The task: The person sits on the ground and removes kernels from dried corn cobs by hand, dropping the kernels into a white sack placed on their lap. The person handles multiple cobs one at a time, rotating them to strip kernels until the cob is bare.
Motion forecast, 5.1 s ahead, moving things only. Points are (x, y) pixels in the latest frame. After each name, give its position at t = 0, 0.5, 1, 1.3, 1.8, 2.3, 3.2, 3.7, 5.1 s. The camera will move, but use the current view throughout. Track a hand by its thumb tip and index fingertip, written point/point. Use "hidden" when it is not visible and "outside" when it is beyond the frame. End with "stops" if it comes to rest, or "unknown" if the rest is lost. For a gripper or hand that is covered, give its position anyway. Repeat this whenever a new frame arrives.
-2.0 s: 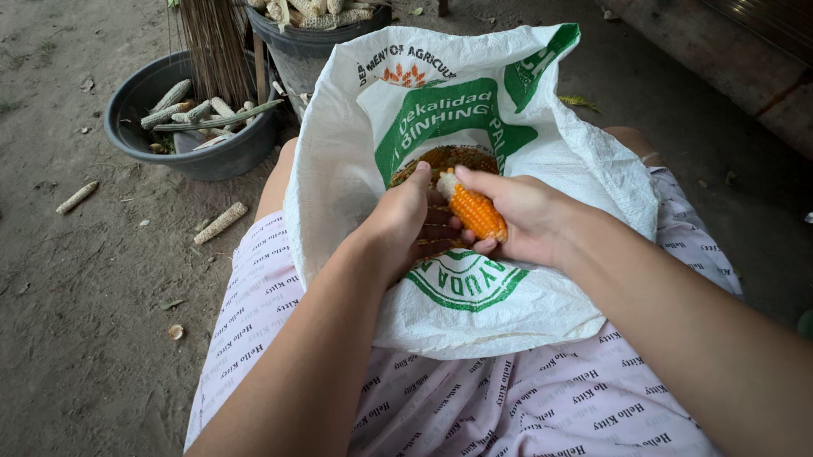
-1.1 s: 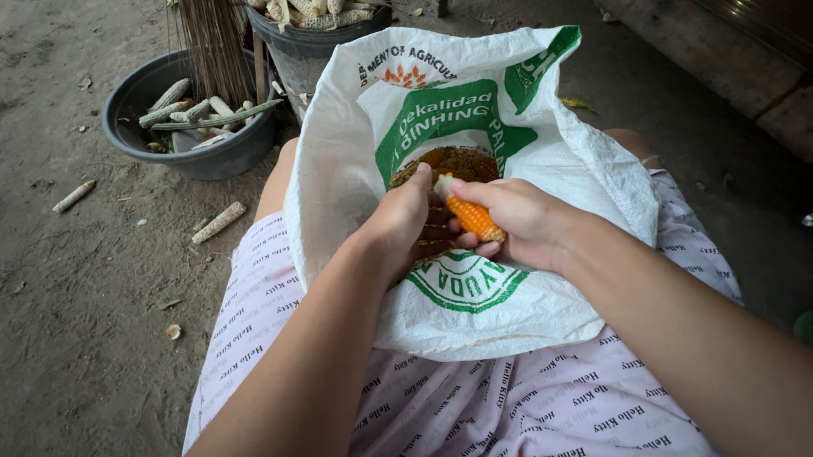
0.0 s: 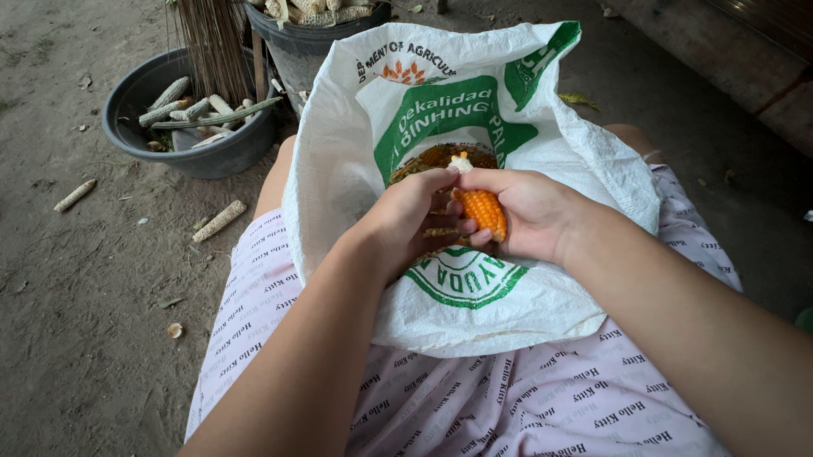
partly shelled orange corn cob: (478, 201) (479, 191) (470, 201) (468, 200) (463, 197) (467, 198) (482, 184) (489, 186) (491, 182)
left hand: (451, 170)/(461, 194) (433, 161)/(463, 191) (425, 159)/(465, 195) (423, 160)/(457, 190) (425, 160)/(460, 192) stops
right hand: (466, 180)/(457, 189) (458, 193)/(453, 195) (458, 182)/(464, 210) (468, 175)/(459, 209) (445, 194)/(452, 212) (457, 171)/(435, 198) (470, 168)/(458, 176) (458, 170)/(468, 180) (463, 177)/(471, 182)

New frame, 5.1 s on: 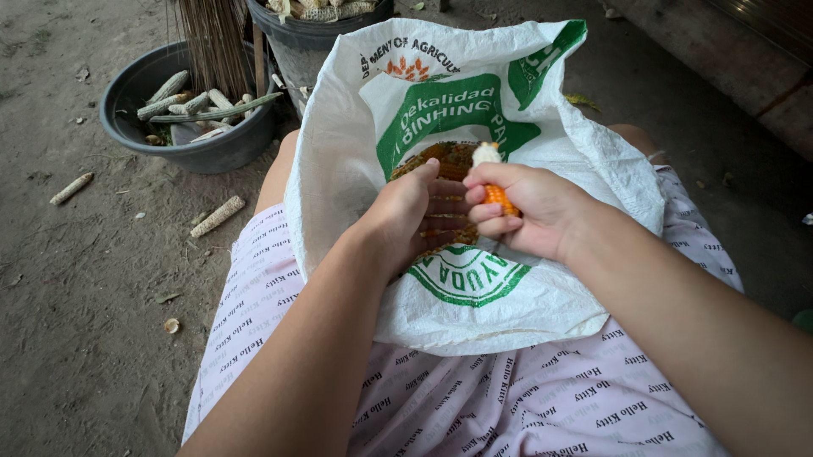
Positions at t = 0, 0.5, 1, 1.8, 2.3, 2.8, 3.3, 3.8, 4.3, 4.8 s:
partly shelled orange corn cob: (494, 183) (475, 183) (462, 175) (467, 183) (474, 177) (456, 187) (457, 179) (459, 177) (460, 172) (485, 171)
left hand: (432, 164)/(471, 191) (468, 177)/(470, 194) (448, 177)/(461, 189) (463, 159)/(470, 199) (463, 177)/(479, 196) (459, 167)/(462, 203) (435, 167)/(457, 193) (455, 161)/(472, 179) (433, 167)/(450, 174) (382, 137)/(353, 117)
right hand: (467, 177)/(474, 182) (474, 159)/(445, 171) (474, 169)/(444, 175) (468, 150)/(452, 182) (483, 160)/(466, 182) (461, 169)/(429, 179) (459, 161)/(428, 170) (471, 160)/(441, 164) (478, 164)/(446, 173) (484, 157)/(471, 156)

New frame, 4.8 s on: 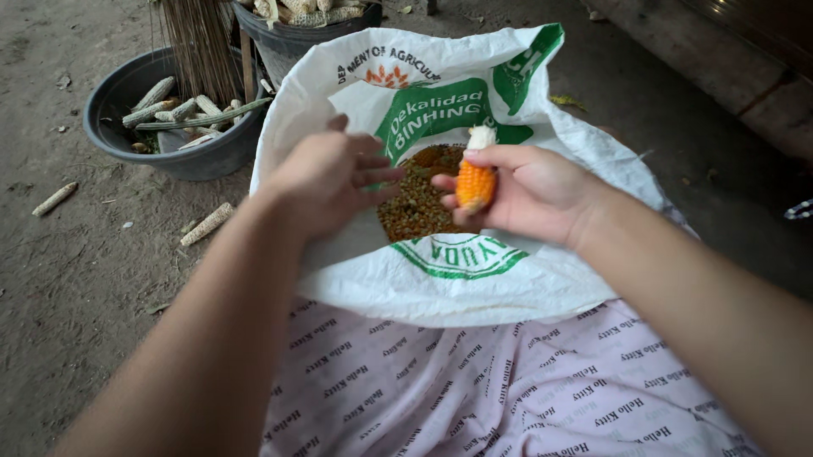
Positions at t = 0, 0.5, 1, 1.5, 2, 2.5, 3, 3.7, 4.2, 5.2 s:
partly shelled orange corn cob: (476, 171) (559, 121) (500, 133) (569, 101) (462, 126) (481, 161) (474, 162) (467, 177) (467, 169) (471, 178)
white woven sack with green print: (447, 182) (455, 161) (479, 173) (462, 154) (463, 157) (478, 157) stops
left hand: (373, 140)/(343, 121) (323, 100)/(345, 110) (400, 102)/(417, 109) (313, 103)/(340, 110) (420, 98)/(419, 116) (442, 153)/(460, 165) (442, 156)/(458, 150) (451, 179)/(464, 166) (452, 178)/(468, 159) (455, 192)/(463, 201)
right hand: (476, 158)/(462, 157) (548, 89)/(526, 111) (489, 125)/(480, 137) (562, 78)/(546, 108) (467, 107)/(445, 111) (464, 161)/(458, 165) (464, 156)/(437, 159) (456, 175)/(443, 183) (480, 157)/(443, 163) (463, 185)/(450, 185)

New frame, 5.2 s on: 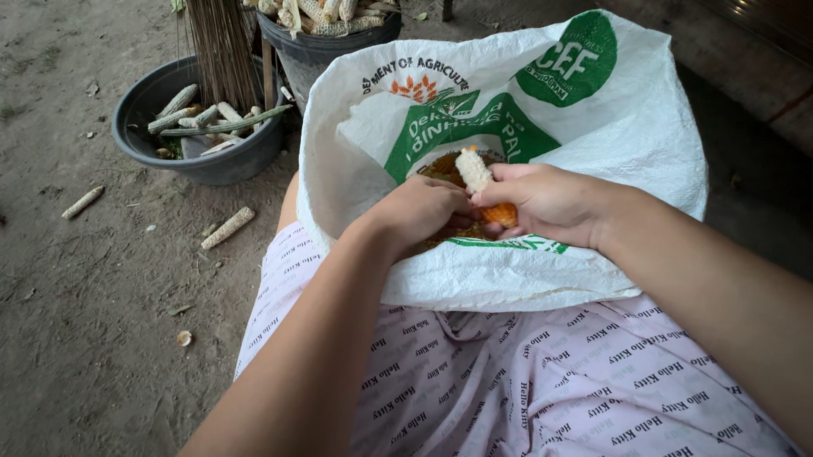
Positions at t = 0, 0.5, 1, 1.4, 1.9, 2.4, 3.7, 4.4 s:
partly shelled orange corn cob: (485, 189) (490, 181) (491, 184) (498, 183) (488, 183) (511, 177) (490, 191) (493, 187)
right hand: (478, 196)/(465, 195) (495, 174)/(465, 178) (492, 164)/(468, 182) (480, 184)/(470, 187) (497, 182)/(460, 185) (478, 184)/(486, 189) (484, 182)/(452, 185) (496, 180)/(464, 188)

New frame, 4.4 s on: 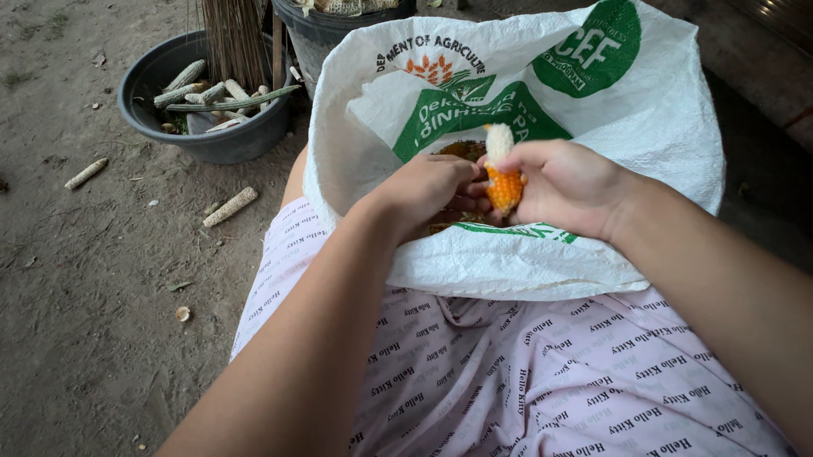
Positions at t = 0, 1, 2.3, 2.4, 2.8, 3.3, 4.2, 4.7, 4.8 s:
right hand: (506, 164)/(473, 171) (493, 170)/(481, 184) (479, 175)/(480, 165) (496, 165)/(488, 164) (495, 172)/(489, 175) (506, 148)/(482, 158) (498, 172)/(472, 171) (486, 159)/(489, 167) (494, 142)/(483, 166)

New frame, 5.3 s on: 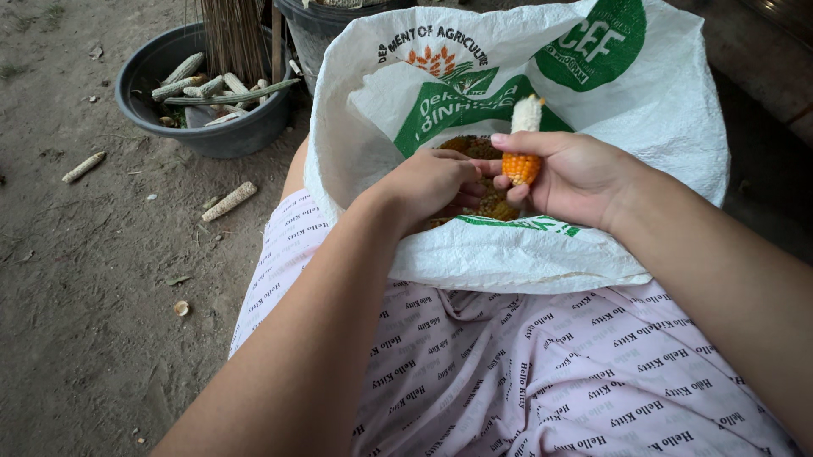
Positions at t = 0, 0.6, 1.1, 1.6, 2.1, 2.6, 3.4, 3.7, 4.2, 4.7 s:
partly shelled orange corn cob: (523, 141) (510, 152) (514, 146) (509, 151) (514, 140) (515, 144) (494, 142) (494, 151) (500, 150) (498, 144)
left hand: (478, 171)/(491, 176) (477, 170)/(488, 181) (474, 170)/(485, 178) (474, 175)/(486, 177) (474, 173)/(486, 176) (477, 165)/(489, 170) (514, 147)/(492, 151) (515, 139)/(484, 151) (496, 122)/(482, 166) (505, 138)/(496, 171)
right hand: (499, 138)/(480, 148) (495, 161)/(487, 170) (499, 165)/(499, 170) (495, 173)/(505, 169) (505, 149)/(503, 152) (493, 132)/(500, 156) (506, 108)/(506, 136) (502, 127)/(517, 159) (502, 119)/(500, 145) (499, 125)/(509, 148)

